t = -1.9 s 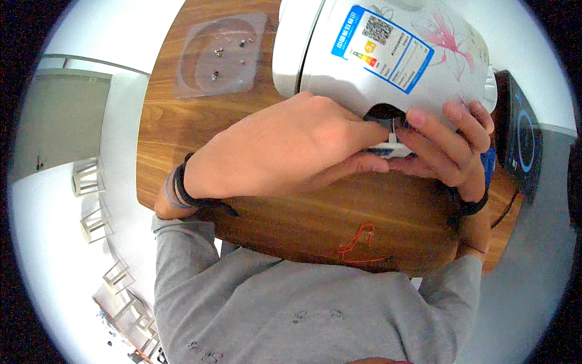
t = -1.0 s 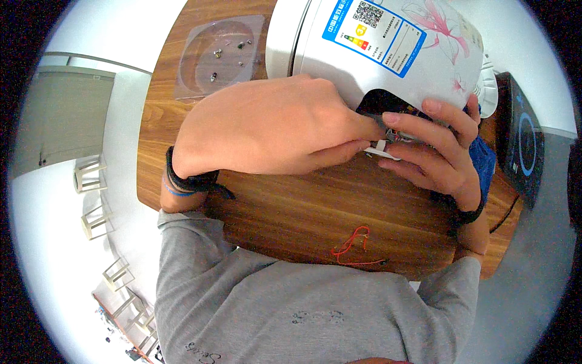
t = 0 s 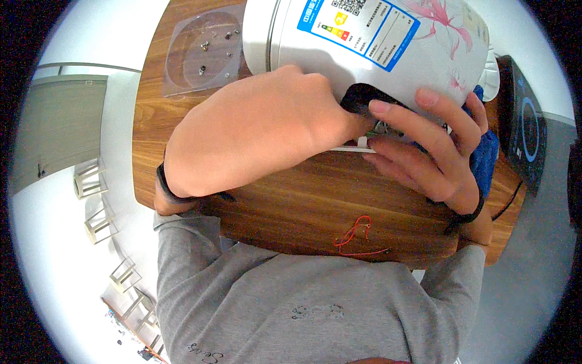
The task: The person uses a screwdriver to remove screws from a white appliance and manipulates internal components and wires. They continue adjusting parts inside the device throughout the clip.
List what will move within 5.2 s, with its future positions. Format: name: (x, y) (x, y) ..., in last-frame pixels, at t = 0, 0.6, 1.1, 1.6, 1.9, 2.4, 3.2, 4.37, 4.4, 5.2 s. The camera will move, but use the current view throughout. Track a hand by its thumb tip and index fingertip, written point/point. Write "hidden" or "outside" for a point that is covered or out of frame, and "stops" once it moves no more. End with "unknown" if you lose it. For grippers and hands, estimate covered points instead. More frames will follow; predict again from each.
white floral rice cooker: (366, 47) (366, 50) (370, 48) (365, 60) (369, 75) (363, 81) (367, 73) (373, 50) (373, 48) (366, 71)
white and blue control panel: (350, 147) (370, 145) (374, 146) (385, 156) (390, 169) (385, 163) (386, 144) (323, 121) (323, 120) (326, 131)
left hand: (321, 128)/(345, 122) (319, 135)/(336, 125) (336, 134)/(370, 124) (342, 146)/(375, 135) (347, 166)/(379, 155) (337, 167)/(371, 155) (349, 159)/(379, 134) (292, 132)/(285, 109) (293, 132)/(284, 108) (290, 124)/(305, 99)
right hand: (381, 153)/(381, 145) (377, 149)/(391, 128) (388, 145)/(401, 133) (392, 157)/(395, 136) (397, 171)/(399, 148) (389, 165)/(395, 144) (442, 143)/(448, 139) (379, 126)/(367, 109) (378, 125)/(367, 108) (359, 138)/(348, 117)

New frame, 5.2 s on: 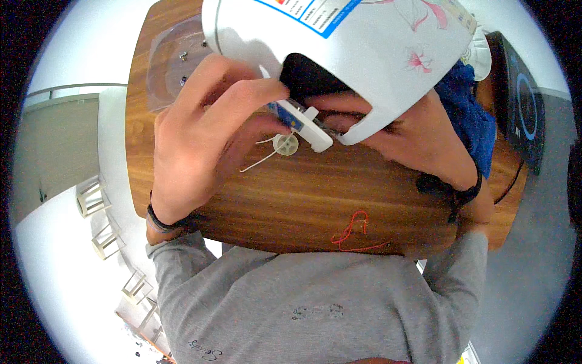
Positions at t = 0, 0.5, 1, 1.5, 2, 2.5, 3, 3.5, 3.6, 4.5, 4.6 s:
white floral rice cooker: (341, 53) (335, 55) (330, 65) (329, 70) (330, 74) (328, 72) (323, 72) (319, 68) (322, 63) (333, 32) (333, 25)
white and blue control panel: (300, 124) (301, 131) (309, 145) (311, 150) (315, 153) (317, 154) (324, 156) (320, 146) (321, 140) (309, 110) (306, 106)
left hand: (261, 121)/(272, 92) (269, 134)/(276, 114) (277, 144)/(291, 122) (270, 149)/(291, 129) (276, 162)/(285, 143) (279, 157)/(285, 147) (283, 165)/(296, 159) (275, 151)/(284, 144) (277, 145)/(285, 136) (275, 114)/(272, 93) (269, 106)/(264, 84)
right hand: (342, 127)/(327, 106) (338, 129)/(329, 108) (344, 130)/(336, 116) (352, 134)/(325, 122) (356, 136)/(343, 124) (352, 134)/(342, 122) (367, 139)/(356, 126) (353, 135)/(336, 120) (352, 133)/(335, 118) (357, 115)/(336, 97) (362, 113)/(342, 94)

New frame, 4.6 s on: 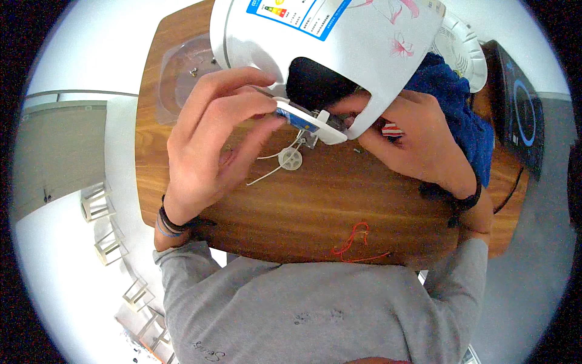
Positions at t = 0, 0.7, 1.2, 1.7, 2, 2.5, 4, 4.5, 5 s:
white floral rice cooker: (329, 49) (330, 43) (330, 43) (330, 43) (334, 36) (323, 37) (325, 38) (325, 35) (327, 46)
white and blue control panel: (307, 121) (306, 104) (302, 112) (303, 109) (306, 105) (281, 101) (287, 111) (272, 102) (273, 105)
left hand: (275, 121)/(272, 102) (280, 130)/(272, 99) (295, 140)/(274, 102) (293, 140)/(269, 97) (295, 143)/(272, 96) (295, 145)/(260, 86) (261, 119)/(284, 87) (262, 119)/(282, 77) (281, 131)/(288, 74)
right hand: (358, 127)/(340, 110) (385, 144)/(363, 130) (373, 139)/(360, 132) (372, 147)/(370, 137) (378, 132)/(372, 122) (343, 140)/(333, 130) (359, 130)/(351, 115) (355, 144)/(352, 133) (357, 126)/(347, 108)

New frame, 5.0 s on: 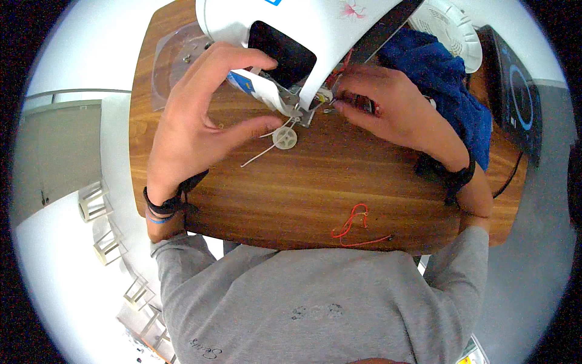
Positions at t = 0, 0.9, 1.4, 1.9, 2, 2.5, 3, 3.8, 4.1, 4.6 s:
white floral rice cooker: (307, 33) outside outside outside outside outside outside outside outside outside
white and blue control panel: (259, 91) (239, 44) (241, 20) (187, 5) (191, 3) outside (230, 11) (240, 3) (244, 5) (240, 8)
small metal screw: hidden (306, 60) (272, 31) (232, 2) outside hidden hidden hidden hidden hidden
left hand: (268, 116)/(271, 61) (265, 83)/outside (258, 47)/outside (215, 9)/outside (219, 11)/outside outside (250, 40)/outside (266, 18)/outside (271, 35)/outside (278, 39)/outside
right hand: (344, 111)/(333, 93) (327, 73)/(309, 52) (310, 26)/(296, 8) (253, 1)/outside outside outside outside (306, 20)/(296, 10) (295, 15)/(281, 4) (290, 27)/(281, 11)

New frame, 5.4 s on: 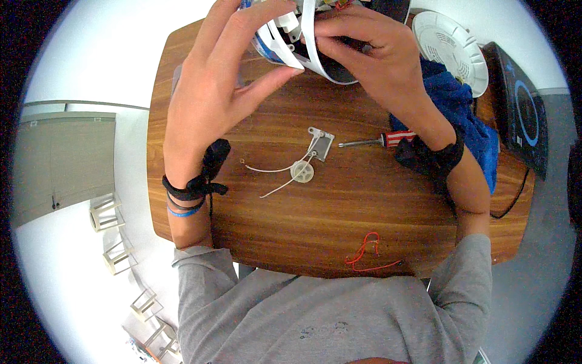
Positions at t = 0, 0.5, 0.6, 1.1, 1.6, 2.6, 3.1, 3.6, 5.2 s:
white floral rice cooker: (327, 20) (329, 20) (328, 20) (327, 21) (326, 22) (325, 23) (330, 22) (333, 25) (330, 37)
white and blue control panel: (275, 44) (274, 43) (272, 45) (270, 28) (267, 29) (264, 39) (264, 35) (268, 36) (260, 66)
left hand: (296, 62)/outside (292, 67)/(288, 19) (290, 68)/(285, 21) (292, 71)/(290, 39) (286, 72)/(289, 42) (284, 71)/(252, 14) (283, 72)/(252, 22) (292, 77)/(264, 25) (277, 95)/(267, 66)
right hand: (323, 36)/(317, 25) (320, 44)/(316, 32) (318, 44)/(314, 31) (322, 38)/(319, 28) (323, 39)/(319, 29) (313, 57)/(311, 36) (306, 58)/(302, 41) (298, 71)/(298, 49) (296, 98)/(290, 82)

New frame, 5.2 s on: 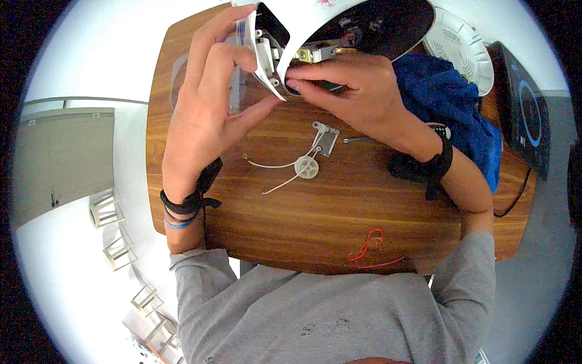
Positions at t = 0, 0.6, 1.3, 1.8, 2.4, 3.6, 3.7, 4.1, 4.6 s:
white floral rice cooker: (335, 29) (331, 31) (332, 28) (331, 29) (331, 27) (326, 11) (325, 6) (330, 14) (328, 20)
white and blue control panel: (262, 58) (263, 57) (260, 52) (262, 52) (262, 51) (269, 39) (268, 35) (266, 47) (251, 41)
left hand: (280, 88)/(270, 57) (277, 85)/(256, 50) (273, 87)/(260, 46) (273, 83)/(262, 40) (273, 83)/(265, 47) (294, 73)/(262, 25) (295, 68)/(264, 21) (283, 75)/(260, 32) (274, 84)/(253, 54)
right hand: (300, 91)/(293, 74) (297, 80)/(291, 68) (294, 74)/(291, 60) (292, 73)/(289, 62) (288, 66)/(285, 67) (305, 55)/(301, 46) (304, 52)/(300, 43) (295, 64)/(292, 58) (292, 72)/(291, 75)

